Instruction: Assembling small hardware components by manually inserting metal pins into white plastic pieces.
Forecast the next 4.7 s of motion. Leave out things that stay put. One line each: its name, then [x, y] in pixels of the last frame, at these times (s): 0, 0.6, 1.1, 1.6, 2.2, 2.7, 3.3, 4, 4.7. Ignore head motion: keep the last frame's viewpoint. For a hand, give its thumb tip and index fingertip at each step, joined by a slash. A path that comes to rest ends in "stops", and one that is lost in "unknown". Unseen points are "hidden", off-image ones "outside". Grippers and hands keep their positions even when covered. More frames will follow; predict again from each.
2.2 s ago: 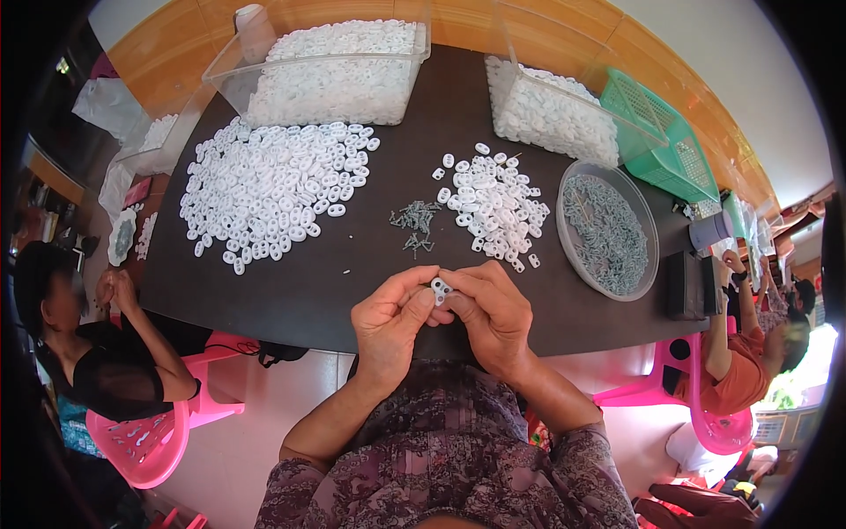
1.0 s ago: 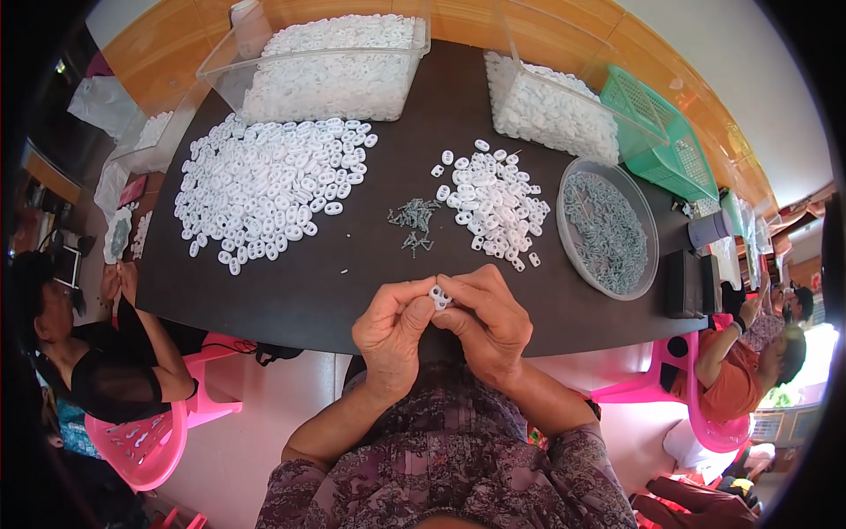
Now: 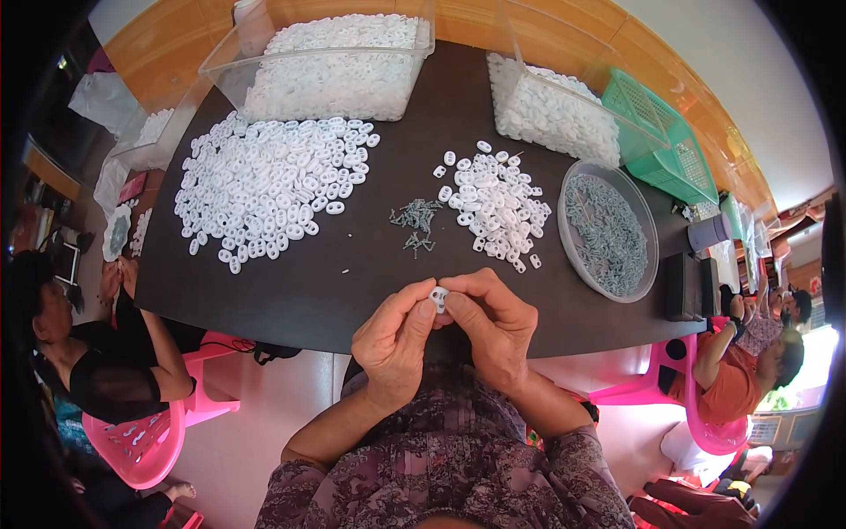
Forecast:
left hand: [427, 304]/[428, 282] [425, 300]/[424, 278] [425, 298]/[425, 274] [426, 298]/[430, 273] [424, 306]/[424, 285] [420, 308]/[422, 289] [421, 315]/[424, 296] [421, 320]/[423, 294] [431, 315]/[425, 282]
right hand: [453, 299]/[445, 283] [444, 303]/[446, 283] [436, 312]/[444, 282] [436, 312]/[444, 280] [430, 317]/[440, 288] [425, 319]/[438, 289] [424, 322]/[438, 300] [426, 327]/[437, 290] [433, 314]/[442, 285]

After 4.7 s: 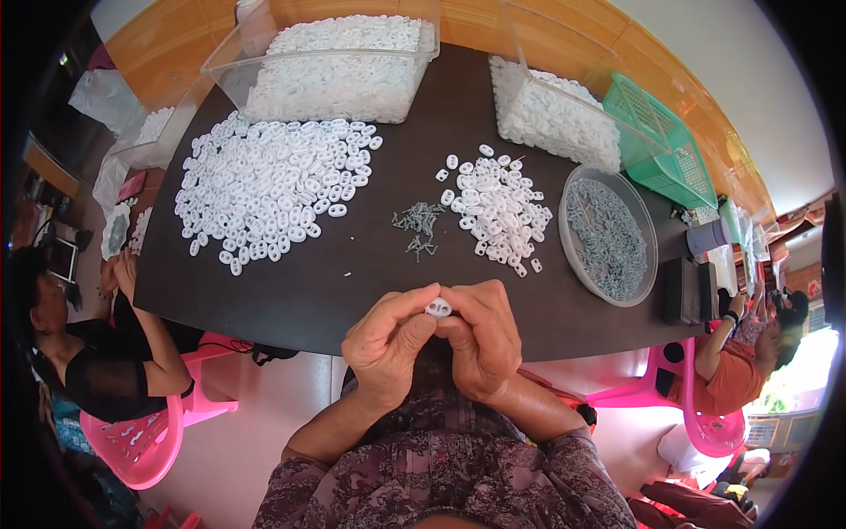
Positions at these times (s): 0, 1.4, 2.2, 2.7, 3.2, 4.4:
left hand: [435, 318]/[429, 286] [431, 303]/[434, 278] [394, 270]/[395, 251] [411, 274]/[410, 257] [406, 274]/[404, 260] [412, 288]/[409, 284]
right hand: [437, 317]/[447, 289] [447, 307]/[453, 288] [553, 118]/[547, 108] [479, 225]/[476, 226] [496, 246]/[492, 246] [449, 260]/[443, 252]

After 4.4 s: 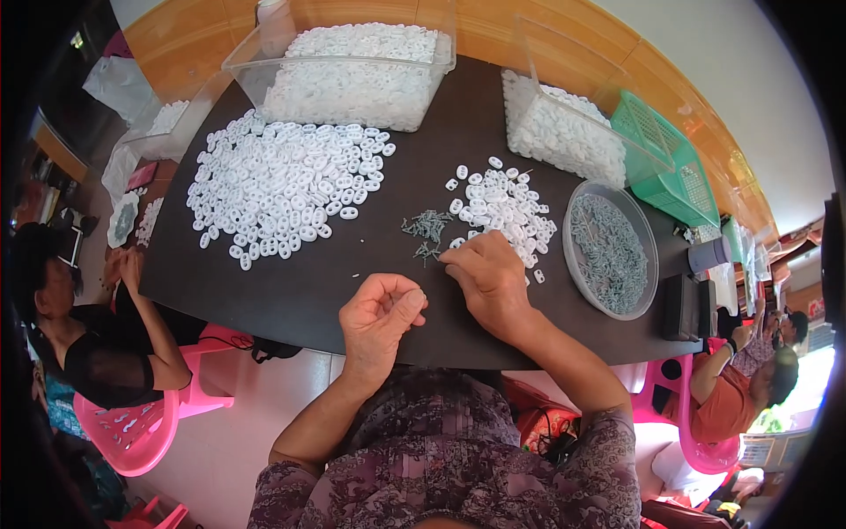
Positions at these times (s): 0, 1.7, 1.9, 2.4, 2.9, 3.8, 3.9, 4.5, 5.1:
small white plastic insert: hidden hidden [415, 293] [420, 294] [426, 300] [427, 294] [428, 293] [423, 290] [431, 284]
white oval plastic cover: [457, 243] [457, 243] [457, 243] [457, 243] [457, 243] [457, 243] [457, 243] [457, 241] [459, 265]
right hand: [454, 268]/[449, 259] [457, 257]/[459, 256] [456, 260]/[458, 261] [446, 298]/[446, 286] [442, 306]/[444, 293] [443, 292]/[441, 288] [443, 291]/[441, 288] [468, 242]/[465, 230] [467, 262]/[457, 257]

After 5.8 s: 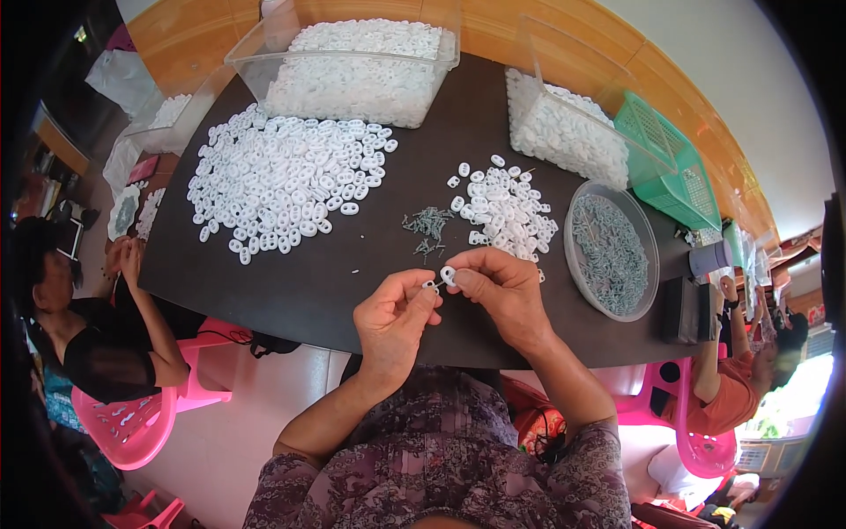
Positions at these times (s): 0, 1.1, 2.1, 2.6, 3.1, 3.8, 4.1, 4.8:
small white plastic insert: [430, 286] [433, 288] [439, 294] [436, 295] [433, 296] [426, 301] [426, 306] hidden
white oval plastic cover: [448, 275] [440, 283] [443, 287] [438, 288] [436, 288] [426, 294] [426, 296] [435, 313]
left hand: [433, 290]/[434, 274] [434, 293]/[434, 266] [427, 290]/[431, 273] [425, 292]/[426, 274] [421, 290]/[427, 270] [415, 299]/[418, 280] [413, 301]/[417, 280] [423, 321]/[428, 297]
right hand: [458, 276]/[450, 269] [452, 287]/[446, 275] [440, 308]/[447, 272] [436, 308]/[442, 272] [432, 307]/[438, 279] [423, 311]/[432, 282] [422, 315]/[433, 284] [423, 323]/[438, 297]

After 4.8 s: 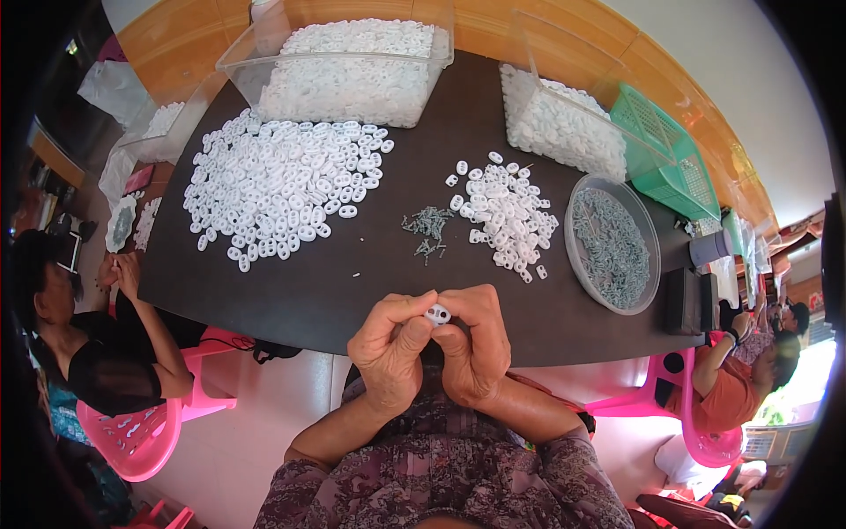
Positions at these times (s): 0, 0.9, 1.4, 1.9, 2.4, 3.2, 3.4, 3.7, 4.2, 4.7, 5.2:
small white plastic insert: [477, 237] [477, 237] [477, 237] [477, 237] [472, 246] [464, 259] [453, 270] [434, 282] [407, 282] [422, 281] hidden
left hand: [426, 324]/[430, 298] [429, 323]/[433, 303] [411, 281]/[409, 259] [423, 274]/[423, 259] [424, 273]/[423, 264] [431, 277]/[428, 269] [439, 278]/[433, 269] [425, 277]/[429, 277] [403, 276]/[406, 276] [422, 281]/[426, 277] unknown
right hand: [427, 326]/[441, 298] [436, 321]/[447, 303] [591, 125]/[595, 118] [524, 180]/[521, 173] [491, 241]/[488, 241] [481, 256]/[473, 251] [464, 274]/[465, 269] [451, 282]/[449, 273] [461, 259]/[448, 254] [450, 288]/[450, 275] [450, 290]/[452, 277]

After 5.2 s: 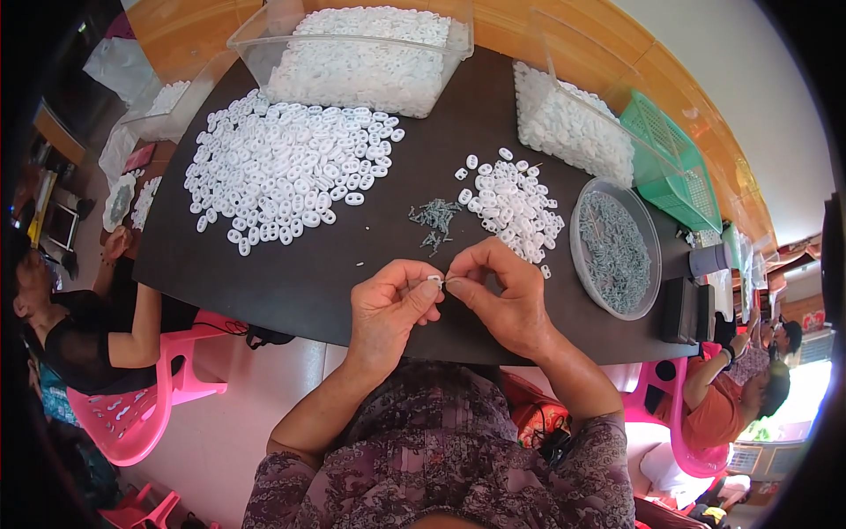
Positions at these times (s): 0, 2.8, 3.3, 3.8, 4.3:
right hand: [455, 284]/[458, 271] [526, 243]/[523, 228] [480, 272]/[470, 258] [469, 272]/[461, 256] [465, 277]/[459, 263]

